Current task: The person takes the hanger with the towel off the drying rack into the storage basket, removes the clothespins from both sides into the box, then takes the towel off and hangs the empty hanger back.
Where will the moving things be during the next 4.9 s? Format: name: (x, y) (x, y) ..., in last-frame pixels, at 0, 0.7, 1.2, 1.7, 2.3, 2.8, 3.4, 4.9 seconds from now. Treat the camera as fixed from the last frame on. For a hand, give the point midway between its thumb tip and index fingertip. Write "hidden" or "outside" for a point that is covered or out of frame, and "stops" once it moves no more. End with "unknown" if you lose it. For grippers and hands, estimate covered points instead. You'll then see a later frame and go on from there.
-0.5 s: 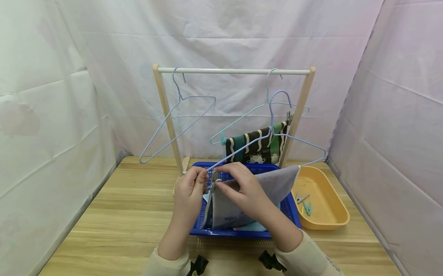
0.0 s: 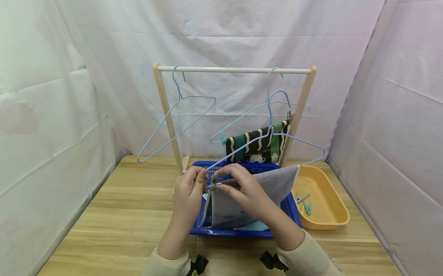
blue wire hanger: (270, 136) (271, 136) (271, 136) (270, 135) (268, 134) (262, 129) (253, 128) (244, 121)
gray printed towel: (260, 195) (257, 196) (253, 198) (246, 201) (244, 200) (241, 196) (239, 193) (233, 186)
gray clothespin: (214, 182) (216, 182) (218, 182) (219, 181) (224, 180) (240, 177) (264, 174) (307, 187)
left hand: (206, 175) (207, 176) (208, 176) (207, 176) (204, 174) (197, 172) (190, 171) (180, 173)
right hand: (216, 182) (221, 182) (223, 183) (225, 181) (232, 177) (248, 177) (274, 176) (313, 187)

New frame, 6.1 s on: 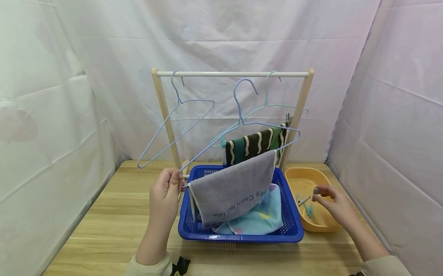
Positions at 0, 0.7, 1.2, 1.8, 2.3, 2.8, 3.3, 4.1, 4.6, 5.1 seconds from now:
blue wire hanger: (241, 124) (240, 124) (241, 123) (242, 121) (245, 122) (248, 124) (243, 122) (225, 120) (219, 121) (211, 121)
gray printed towel: (233, 189) (232, 189) (233, 188) (233, 186) (236, 187) (238, 189) (237, 189) (240, 185) (244, 186) (244, 185)
gray clothespin: (316, 193) (319, 195) (303, 205) stops
left hand: (179, 176) (178, 176) (179, 176) (177, 174) (180, 175) (182, 176) (176, 176) (161, 174) (154, 174) (143, 176)
right hand: (317, 193) (321, 192) (317, 189) (300, 184) (285, 180) (280, 172) (281, 176) (286, 182) (290, 181) (290, 183)

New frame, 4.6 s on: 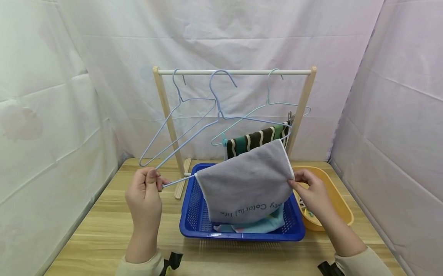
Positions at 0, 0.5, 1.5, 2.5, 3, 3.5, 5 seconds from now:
blue wire hanger: (220, 119) (212, 119) (206, 123) (234, 126) (248, 129) (254, 134) (221, 123)
left hand: (155, 172) (144, 174) (134, 177) (167, 179) (179, 186) (190, 190) (165, 182)
right hand: (291, 180) (291, 181) (290, 183) (271, 167) (267, 161) (259, 160) (261, 170)

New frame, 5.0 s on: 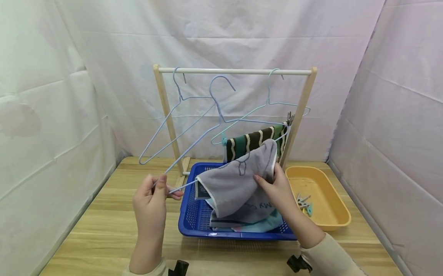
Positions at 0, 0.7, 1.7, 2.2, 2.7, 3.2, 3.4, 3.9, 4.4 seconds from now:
blue wire hanger: (221, 123) (216, 125) (196, 118) (181, 110) (188, 115) (196, 117) (198, 116) (180, 104) (190, 104)
gray printed towel: (239, 184) (240, 184) (232, 178) (232, 186) (235, 202) stops
left hand: (165, 181) (158, 181) (140, 180) (131, 179) (136, 179) (138, 179) (137, 177) (123, 175) (139, 163)
right hand: (260, 169) (265, 174) (264, 182) (261, 189) (261, 189) (263, 189) (264, 189) stops

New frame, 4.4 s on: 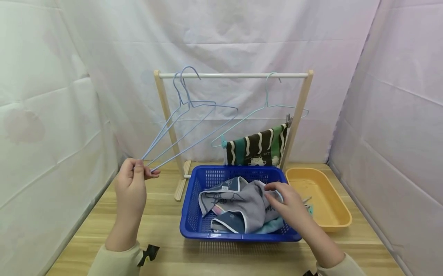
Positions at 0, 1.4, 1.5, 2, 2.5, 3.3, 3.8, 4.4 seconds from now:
blue wire hanger: (190, 107) (204, 103) (204, 104) (202, 105) (197, 104) stops
left hand: (141, 165) (169, 152) (170, 153) (171, 158) (170, 159) (156, 157) (163, 152) (195, 141)
right hand: (265, 193) (257, 195) (257, 195) (258, 196) (258, 195) (259, 193) (262, 190) (266, 184)

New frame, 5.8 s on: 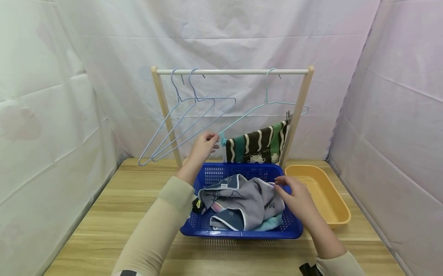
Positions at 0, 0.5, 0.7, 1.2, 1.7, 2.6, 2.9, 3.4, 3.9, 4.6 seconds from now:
mint green wire hanger: (267, 103) (267, 104) (266, 104) (264, 99) (257, 87) (245, 87) (244, 91) (237, 104) (234, 119) (236, 135)
green and brown striped towel: (256, 145) (255, 145) (252, 145) (246, 144) (243, 140) (235, 145) (233, 153) (229, 168) (232, 178) (236, 187)
teal clothespin: (224, 140) (225, 143) (222, 141) (217, 136) (210, 130) (196, 140) (192, 146) (185, 165) (184, 182) (182, 196)
gray clothespin: (288, 117) (286, 118) (284, 119) (279, 118) (276, 106) (272, 106) (271, 108) (270, 120) (272, 132) (281, 149)
left hand: (218, 136) (221, 141) (219, 138) (214, 131) (205, 125) (188, 135) (183, 143) (175, 164) (173, 181) (170, 194)
right hand: (276, 185) (276, 186) (275, 187) (274, 186) (269, 181) (269, 172) (269, 175) (273, 176) (272, 180) (295, 176)

